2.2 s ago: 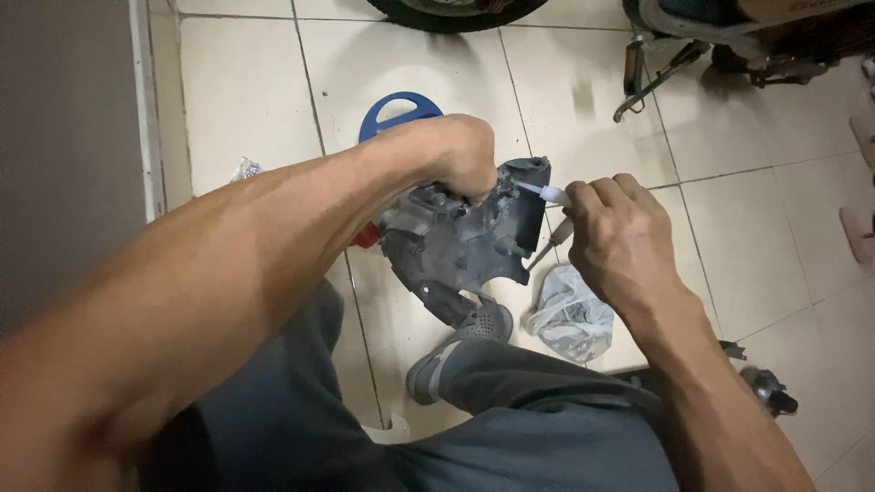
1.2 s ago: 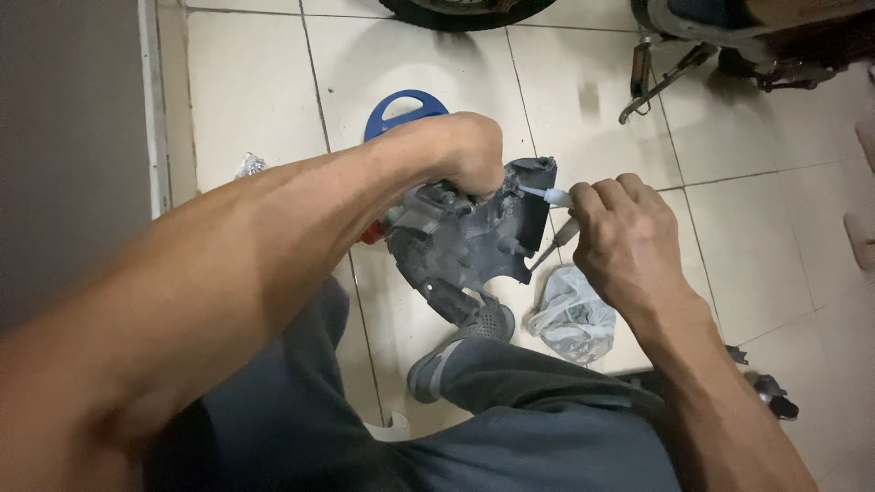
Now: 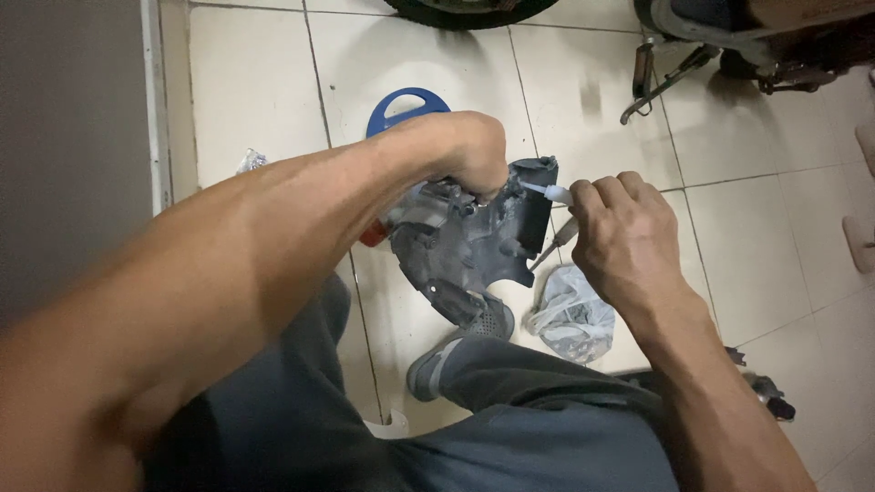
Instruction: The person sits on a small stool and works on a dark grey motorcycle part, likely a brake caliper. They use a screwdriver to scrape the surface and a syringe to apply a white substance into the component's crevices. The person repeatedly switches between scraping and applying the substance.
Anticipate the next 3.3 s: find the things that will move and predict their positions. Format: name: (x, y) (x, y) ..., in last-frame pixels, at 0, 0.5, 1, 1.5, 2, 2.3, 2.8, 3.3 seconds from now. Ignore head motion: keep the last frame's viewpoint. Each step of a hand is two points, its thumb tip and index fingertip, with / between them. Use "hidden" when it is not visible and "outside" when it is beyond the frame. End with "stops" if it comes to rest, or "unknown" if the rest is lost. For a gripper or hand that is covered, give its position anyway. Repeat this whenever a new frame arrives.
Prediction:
dark grey plastic motorcycle part: (470, 239) (470, 240) (470, 242) (469, 242) (469, 241) (471, 243) (464, 240) (432, 205)
small white glue bottle with nozzle: (561, 194) (552, 197) (549, 199) (549, 198) (549, 197) (550, 197) (577, 202) (581, 237)
left hand: (473, 201)/(460, 194) (483, 198)/(469, 189) (484, 201)/(471, 188) (486, 197)/(476, 186) (485, 199)/(472, 189) (485, 197)/(474, 186) (473, 198)/(461, 186) (444, 169)/(422, 163)
right hand: (583, 197)/(580, 204) (571, 198)/(573, 207) (572, 203)/(571, 213) (571, 201)/(570, 212) (574, 201)/(573, 212) (577, 203)/(573, 211) (580, 212)/(581, 198) (561, 238)/(566, 233)

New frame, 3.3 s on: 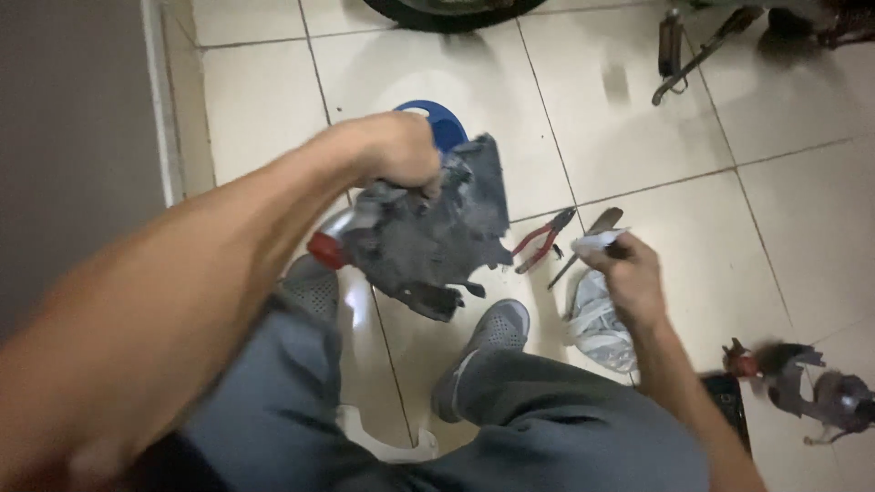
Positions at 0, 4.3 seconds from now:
right hand: (575, 246)/(581, 240) (512, 480)/(510, 466)

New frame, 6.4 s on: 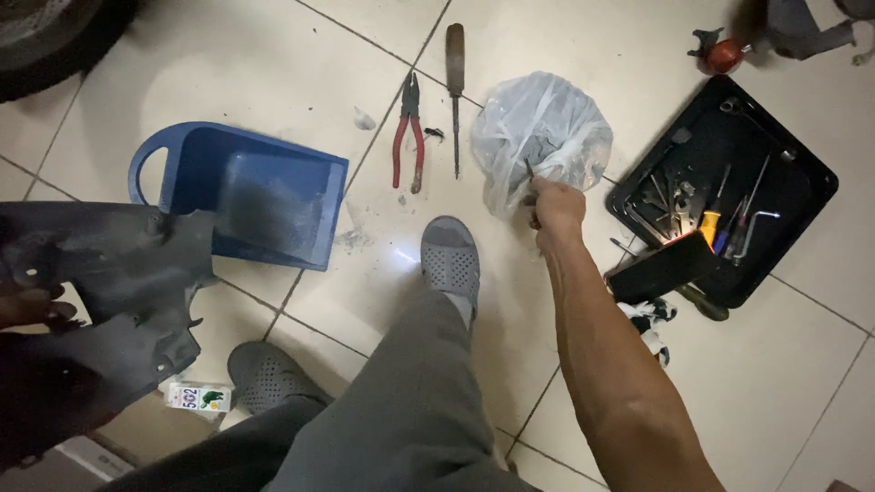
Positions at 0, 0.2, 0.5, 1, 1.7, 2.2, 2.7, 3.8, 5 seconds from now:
dark grey plastic motorcycle part: hidden hidden hidden (119, 286) (124, 286) (134, 295) (152, 302) (160, 301) (167, 303)
thin dark-handled scraping tool: (532, 178) (533, 177) (536, 182) (545, 181) (340, 181) (166, 223) (120, 232) (134, 207) (144, 204)
right hand: (535, 187)/(530, 195) (536, 188)/(529, 193) (540, 193)/(533, 196) (550, 188)/(543, 196) (371, 186)/(380, 213) (194, 217)/(221, 252) (136, 233)/(163, 242) (160, 210)/(149, 198) (153, 196)/(153, 185)

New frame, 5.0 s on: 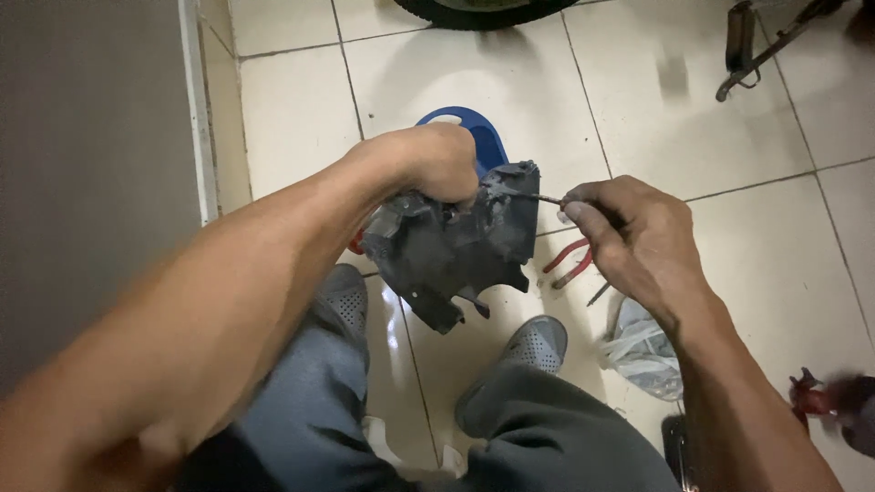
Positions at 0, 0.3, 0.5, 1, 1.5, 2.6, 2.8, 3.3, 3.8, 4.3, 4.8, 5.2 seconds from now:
dark grey plastic motorcycle part: (454, 242) (451, 243) (452, 243) (449, 241) (451, 239) (533, 224) (548, 232) (584, 258) (581, 262) (564, 255) (539, 245) (537, 248)
thin dark-handled scraping tool: (550, 200) (549, 204) (550, 204) (552, 206) (572, 210) (641, 167) (646, 161) (653, 164) (640, 167) (652, 175) (560, 218) (557, 216)
left hand: (454, 187)/(446, 194) (455, 186)/(446, 196) (457, 190)/(444, 199) (459, 188)/(453, 195) (457, 189)/(456, 195) (524, 200)/(515, 210) (531, 201)/(523, 207) (541, 164)/(527, 191) (542, 161)/(528, 187) (533, 157)/(524, 176) (536, 149)/(505, 164) (532, 154)/(503, 167)
right hand: (569, 205)/(565, 196) (569, 209)/(565, 199) (570, 211)/(564, 200) (574, 214)/(567, 208) (598, 223)/(594, 213) (645, 198)/(635, 192) (654, 190)/(645, 185) (662, 182)/(648, 181) (649, 180)/(634, 183) (673, 201)/(663, 196) (579, 230)/(584, 227) (579, 230)/(580, 230)

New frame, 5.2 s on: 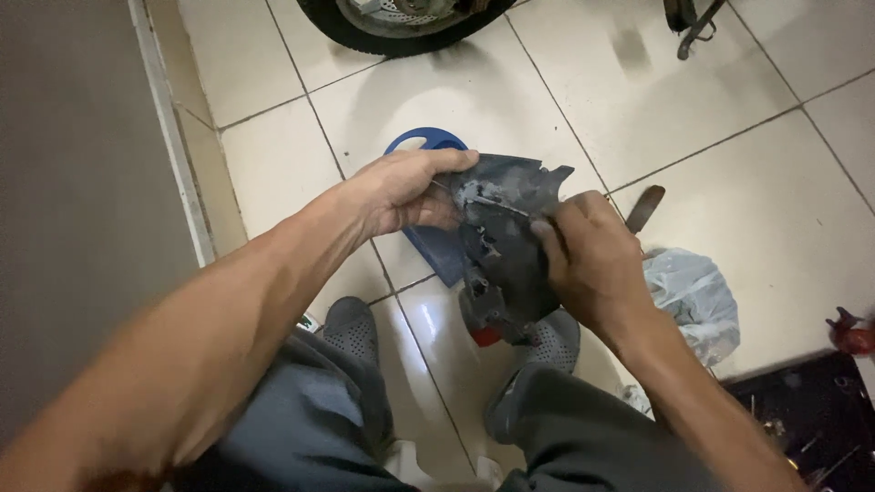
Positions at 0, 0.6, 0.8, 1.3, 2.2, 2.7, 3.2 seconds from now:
thin dark-handled scraping tool: (520, 212) (520, 215) (529, 213) (545, 214) (532, 212) (530, 218) (519, 219)
right hand: (543, 221)/(546, 221) (544, 228)/(548, 224) (547, 224)/(553, 218) (569, 224)/(574, 224) (555, 219)/(556, 214) (552, 227)/(555, 220) (535, 224)/(540, 222)

